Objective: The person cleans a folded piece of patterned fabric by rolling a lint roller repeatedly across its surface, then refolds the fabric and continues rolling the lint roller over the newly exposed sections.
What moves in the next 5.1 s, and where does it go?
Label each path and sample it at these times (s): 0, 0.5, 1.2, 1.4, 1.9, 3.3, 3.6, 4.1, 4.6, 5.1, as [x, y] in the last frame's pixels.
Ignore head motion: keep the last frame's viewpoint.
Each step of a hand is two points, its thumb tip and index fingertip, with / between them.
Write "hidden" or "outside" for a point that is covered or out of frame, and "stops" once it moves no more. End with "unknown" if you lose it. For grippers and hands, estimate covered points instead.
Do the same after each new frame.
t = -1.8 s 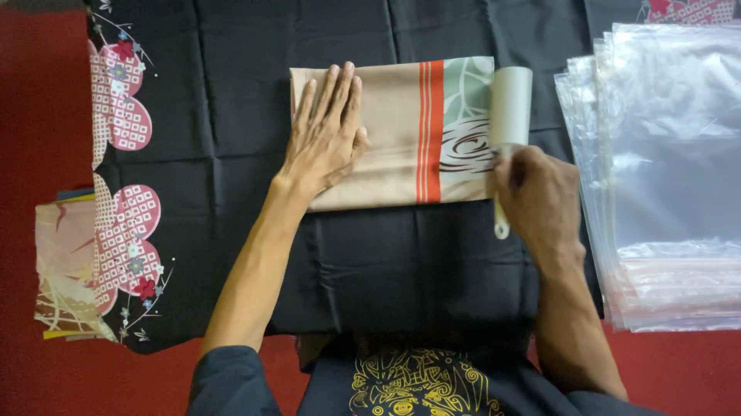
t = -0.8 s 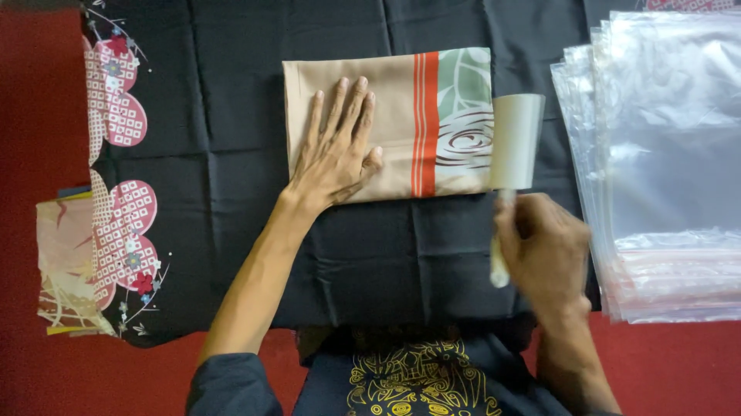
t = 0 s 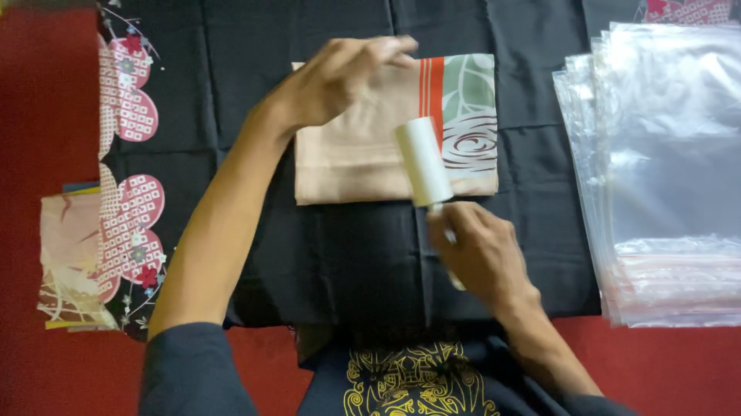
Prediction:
white lint roller: [427, 174] [319, 227] [344, 160] [340, 145] [348, 40] [414, 129] [440, 40] [443, 154] [488, 49] [484, 136]
left hand: [388, 64]/[415, 43] [456, 98]/[411, 119] [359, 228]/[344, 193] [354, 232]/[340, 196] [358, 237]/[341, 196] [445, 273]/[429, 208] [450, 274]/[434, 208] [469, 276]/[460, 212] [485, 279]/[477, 208] [498, 284]/[491, 214]
right hand: [440, 212]/[450, 226] [339, 254]/[346, 251] [380, 163]/[381, 164] [374, 148]/[378, 153] [386, 65]/[384, 57] [452, 137]/[452, 139] [472, 61]/[471, 52] [479, 157]/[477, 155] [519, 73]/[523, 66] [519, 148]/[515, 139]

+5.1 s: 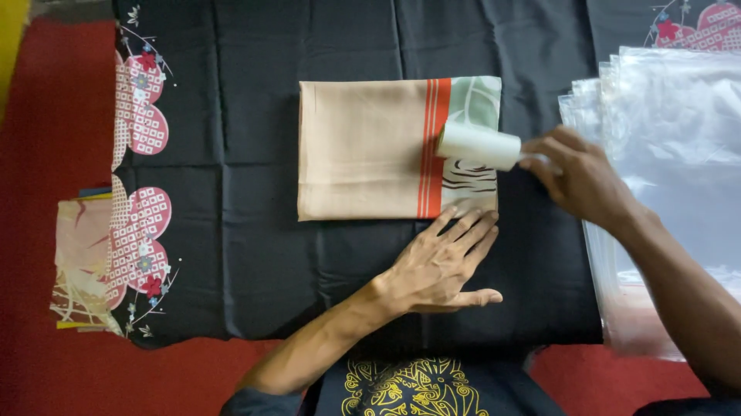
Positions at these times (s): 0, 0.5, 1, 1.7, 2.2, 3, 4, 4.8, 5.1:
white lint roller: [491, 149] [453, 106] [395, 97] [334, 165] [394, 13] [564, 154] [564, 146] stops
folded beige fabric with orange stripes: [398, 149] [398, 149] [398, 149] [398, 149] [398, 149] [398, 149] [395, 150] [433, 90] [426, 111]
left hand: [501, 300]/[496, 228] [442, 283]/[422, 211] [409, 268]/[387, 210] [366, 259]/[338, 213] [352, 248]/[330, 208] [326, 207]/[300, 208] [322, 210]/[287, 197] [263, 34]/[187, 64] unknown
right hand: [526, 163]/[522, 153] [491, 119]/[488, 121] [423, 108]/[424, 106] [360, 168]/[366, 172] [419, 44]/[427, 39] [565, 190]/[589, 185] [319, 117]/[320, 105] unknown

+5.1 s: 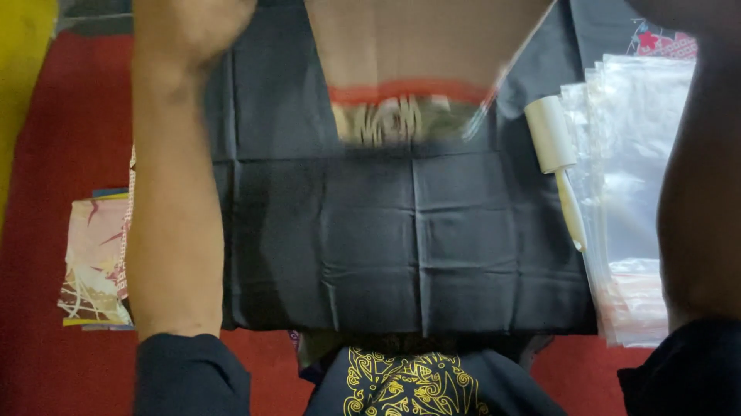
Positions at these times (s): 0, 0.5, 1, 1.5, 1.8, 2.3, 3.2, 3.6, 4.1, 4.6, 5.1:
white lint roller: [555, 148] [555, 148] [570, 139] [474, 174] [499, 106] [445, 181] [402, 181] [406, 77] [384, 155] [397, 34] [397, 164]
folded beige fabric with orange stripes: [425, 115] [420, 136] [423, 147] stops

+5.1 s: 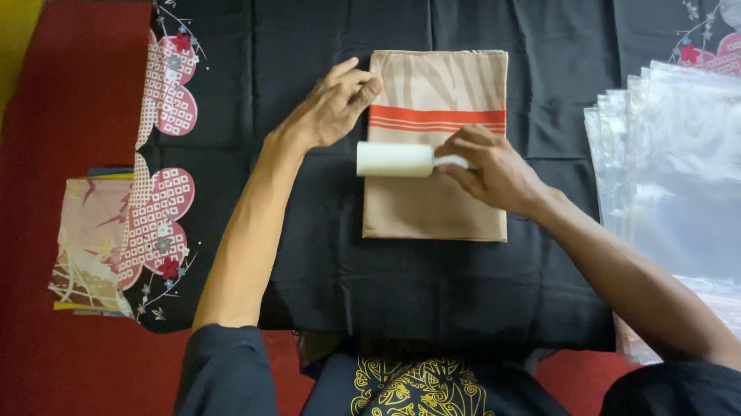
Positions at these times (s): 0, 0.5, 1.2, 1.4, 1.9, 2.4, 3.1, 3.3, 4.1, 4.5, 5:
white lint roller: [408, 161] [438, 155] [455, 250] [486, 152] [476, 208] [499, 212] [513, 186] [485, 156] [417, 151] [392, 87] [559, 62]
left hand: [376, 86]/[375, 106] [397, 38]/[412, 55] [454, 34]/[451, 66] [475, 24]/[482, 63] [515, 56]/[501, 73] [543, 87]/[486, 116] [456, 243]/[448, 206] [481, 289]/[495, 226] [436, 305]/[440, 233] [424, 305]/[428, 231] [359, 223]/[340, 190]
right hand: [440, 168]/[434, 157] [475, 175]/[467, 163] [497, 243]/[484, 232] [522, 176]/[517, 158] [512, 217]/[506, 201] [537, 229]/[528, 211] [549, 207]/[547, 192] [519, 172]/[519, 156] [454, 152]/[453, 144] [423, 99]/[422, 87] [570, 116]/[561, 115]

